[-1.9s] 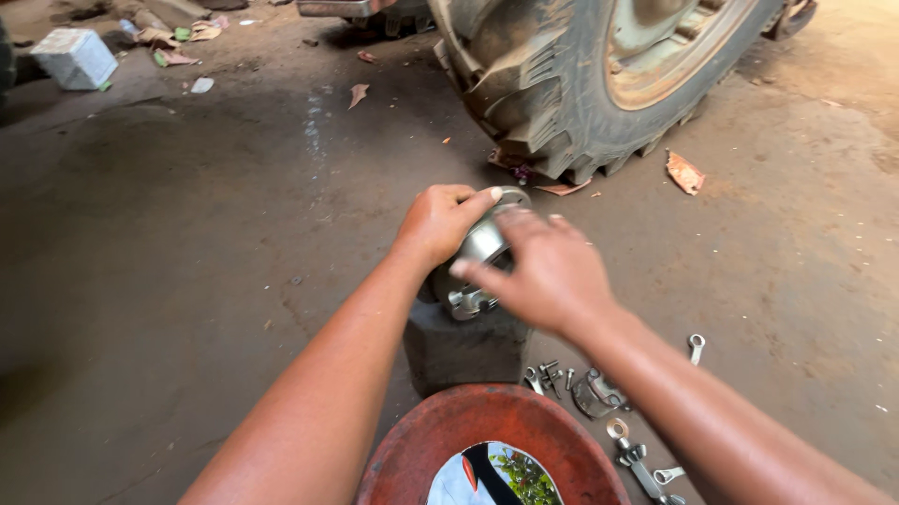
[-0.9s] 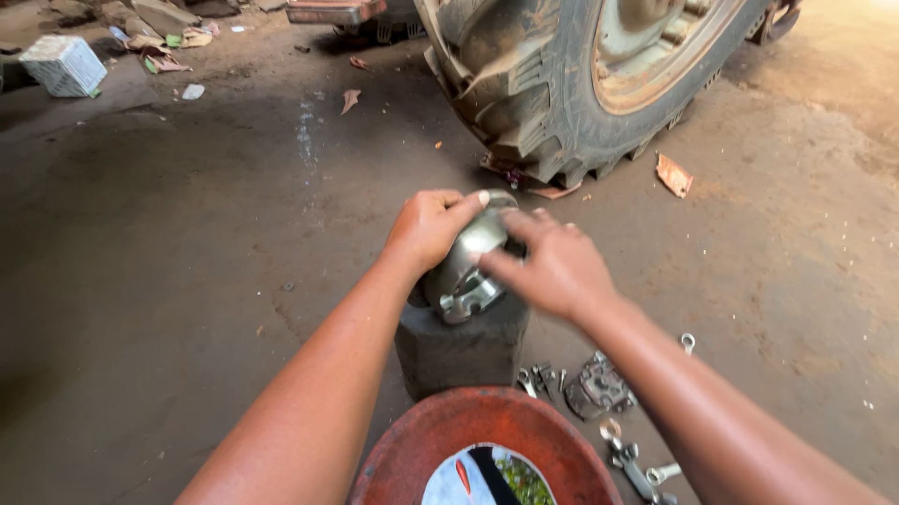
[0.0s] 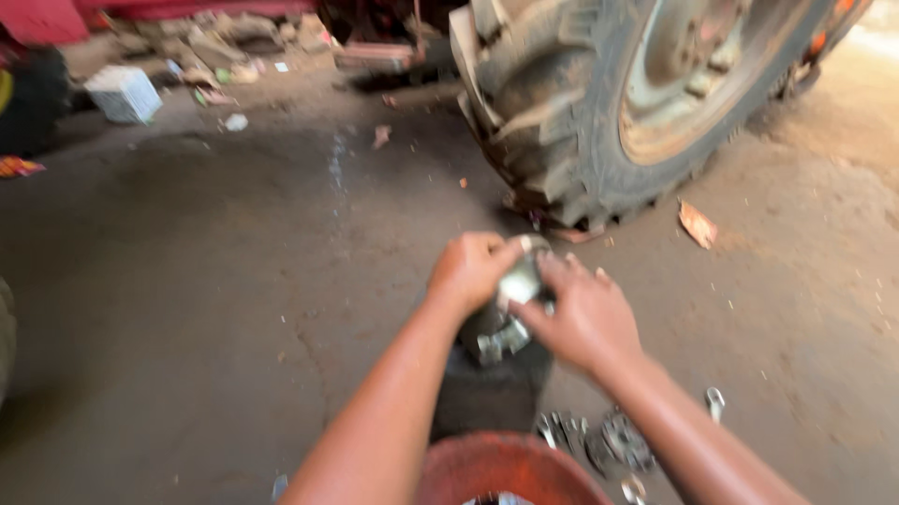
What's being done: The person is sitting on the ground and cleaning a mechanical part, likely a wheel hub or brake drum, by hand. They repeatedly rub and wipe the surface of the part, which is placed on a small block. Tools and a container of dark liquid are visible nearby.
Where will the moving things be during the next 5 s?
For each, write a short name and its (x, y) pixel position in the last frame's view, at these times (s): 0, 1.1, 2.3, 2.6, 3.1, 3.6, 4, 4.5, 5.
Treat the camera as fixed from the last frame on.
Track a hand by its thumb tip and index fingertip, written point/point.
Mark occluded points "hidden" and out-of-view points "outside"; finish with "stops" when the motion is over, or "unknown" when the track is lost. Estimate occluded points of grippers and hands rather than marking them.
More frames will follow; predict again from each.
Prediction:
round steel hub housing: (506, 303) (517, 269) (502, 293) (502, 298) (502, 294) (498, 288) (506, 290) (505, 295) (498, 300)
left hand: (525, 243)/(508, 254) (530, 230)/(508, 236) (520, 233)/(498, 241) (518, 230)/(497, 237) (513, 226)/(492, 239) (510, 228)/(491, 243) stops

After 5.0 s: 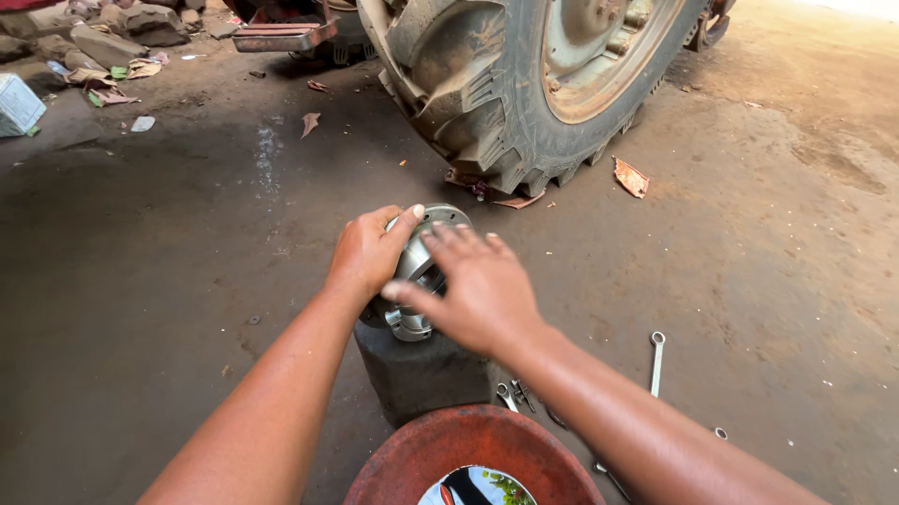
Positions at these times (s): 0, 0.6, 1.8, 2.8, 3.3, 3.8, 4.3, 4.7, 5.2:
round steel hub housing: (419, 274) (423, 267) (423, 273) (426, 275) (430, 281) stops
left hand: (418, 204)/(406, 219) (417, 205)/(403, 222) (420, 213)/(407, 230) (422, 221)/(413, 244) (428, 229)/(419, 245) (435, 240)/(424, 252) (437, 248)/(420, 255) stops
right hand: (398, 280)/(435, 224) (413, 267)/(455, 240) (411, 288)/(453, 234) (428, 320)/(457, 235) (475, 291)/(458, 252) (447, 259)/(462, 220) (438, 264)/(470, 225) (446, 256)/(471, 229) (441, 255)/(466, 225)

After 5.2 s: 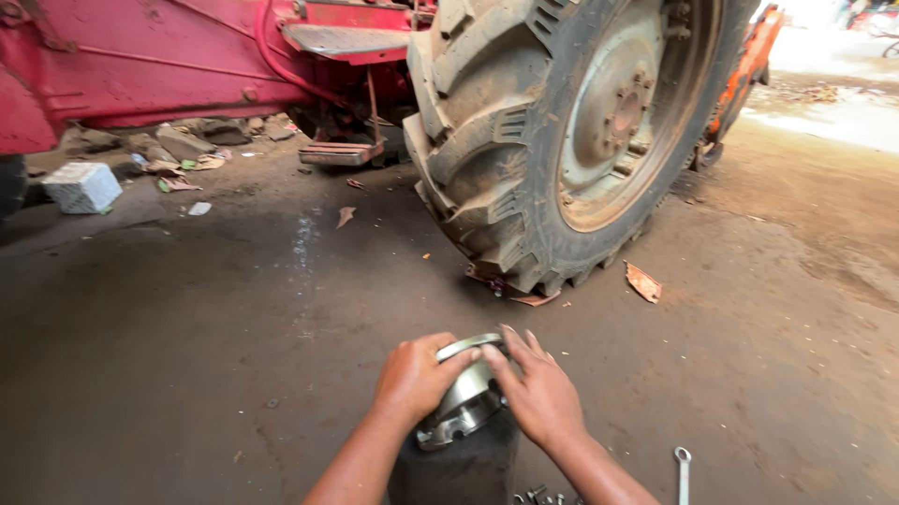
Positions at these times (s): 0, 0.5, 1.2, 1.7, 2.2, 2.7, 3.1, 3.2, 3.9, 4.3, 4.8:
round steel hub housing: (461, 391) (461, 393) (459, 391) (477, 382) (470, 394) (465, 390) (462, 391) (462, 392) (458, 396) (467, 382) (459, 389)
left hand: (474, 353)/(458, 358) (461, 354)/(447, 346) (457, 337)/(447, 327) (490, 321)/(462, 341) (484, 316)/(462, 336) (503, 332)/(466, 337) (495, 326)/(463, 338) (492, 324)/(462, 332) (483, 318)/(464, 326) (479, 316)/(463, 328) (474, 312)/(460, 327)
right hand: (477, 359)/(498, 327) (496, 358)/(495, 338) (467, 352)/(471, 331) (519, 340)/(515, 322) (485, 369)/(502, 326) (481, 380)/(506, 355) (492, 367)/(498, 359) (500, 363)/(502, 345) (461, 446)/(483, 341) (460, 442)/(487, 338) (466, 446)/(477, 343)

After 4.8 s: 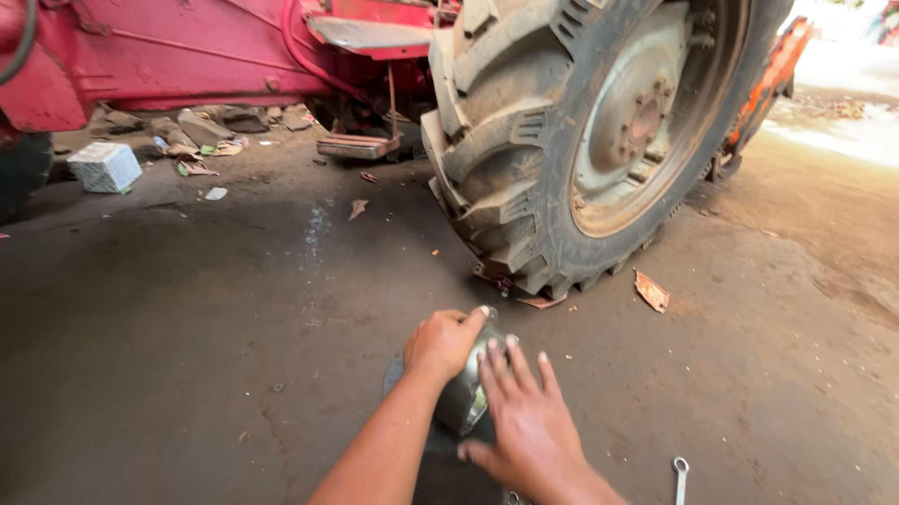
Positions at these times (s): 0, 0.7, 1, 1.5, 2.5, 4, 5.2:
round steel hub housing: (469, 379) (464, 381) (462, 381) (470, 370) (472, 365) (472, 349) (473, 352)
left hand: (487, 303)/(472, 318) (489, 315)/(473, 330) (490, 314)/(471, 325) (490, 307)/(471, 319) (488, 303)/(472, 316) (492, 286)/(475, 299) (493, 290)/(473, 301)
right hand: (474, 434)/(490, 334) (463, 439)/(487, 332) (467, 443)/(497, 334) (467, 430)/(494, 331) (455, 402)/(493, 316) (462, 377)/(498, 296) (463, 380)/(494, 298)

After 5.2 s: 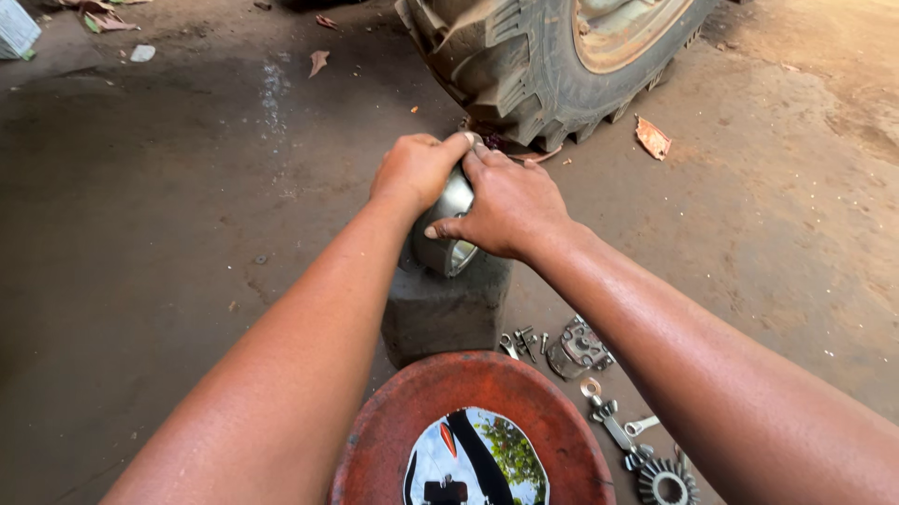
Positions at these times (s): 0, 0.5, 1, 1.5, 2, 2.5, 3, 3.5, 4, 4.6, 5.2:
round steel hub housing: (449, 213) (452, 208) (451, 216) (449, 218) (441, 217) (444, 217) (439, 229) stops
left hand: (469, 138)/(448, 158) (468, 140)/(445, 155) (467, 143)/(446, 159) (470, 150)/(450, 166) (464, 150)/(445, 168) (460, 156)/(443, 174) (467, 162)/(447, 176) (465, 164)/(448, 176) (468, 164)/(450, 176) (470, 166)/(452, 178) (464, 161)/(449, 178)
right hand: (436, 238)/(471, 149) (439, 235)/(486, 165) (424, 251)/(470, 151) (423, 253)/(478, 163) (425, 255)/(474, 151) (424, 250)/(474, 175) (418, 252)/(472, 171) (428, 255)/(478, 184) (412, 259)/(467, 171) (439, 240)/(491, 184) (432, 239)/(465, 170)

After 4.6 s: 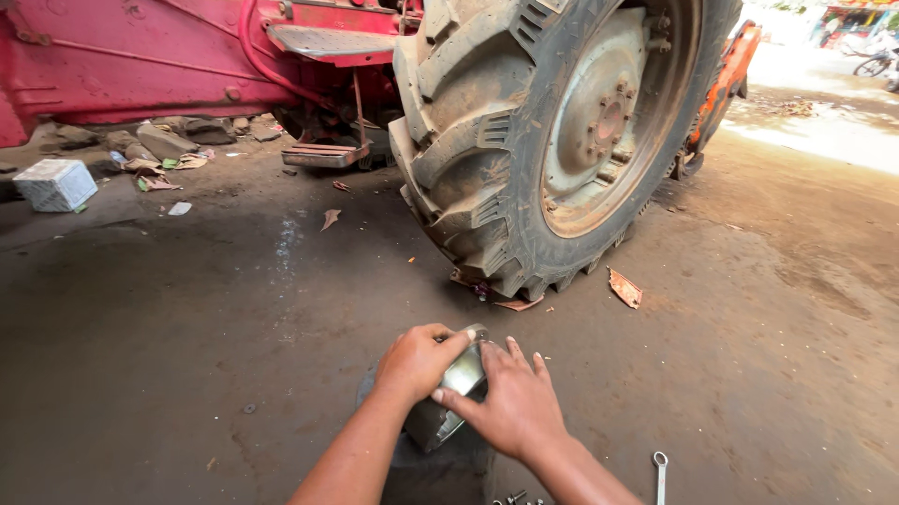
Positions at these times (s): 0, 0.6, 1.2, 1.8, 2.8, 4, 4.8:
left hand: (474, 336)/(455, 341) (467, 330)/(453, 341) (468, 328)/(452, 341) (468, 324)/(451, 332) (462, 317)/(446, 329) (465, 319)/(451, 329) (472, 329)/(453, 339)
right hand: (444, 409)/(492, 348) (438, 411)/(470, 341) (439, 427)/(480, 336) (441, 432)/(470, 343) (448, 419)/(482, 343) (506, 363)/(493, 330) (427, 430)/(475, 341)

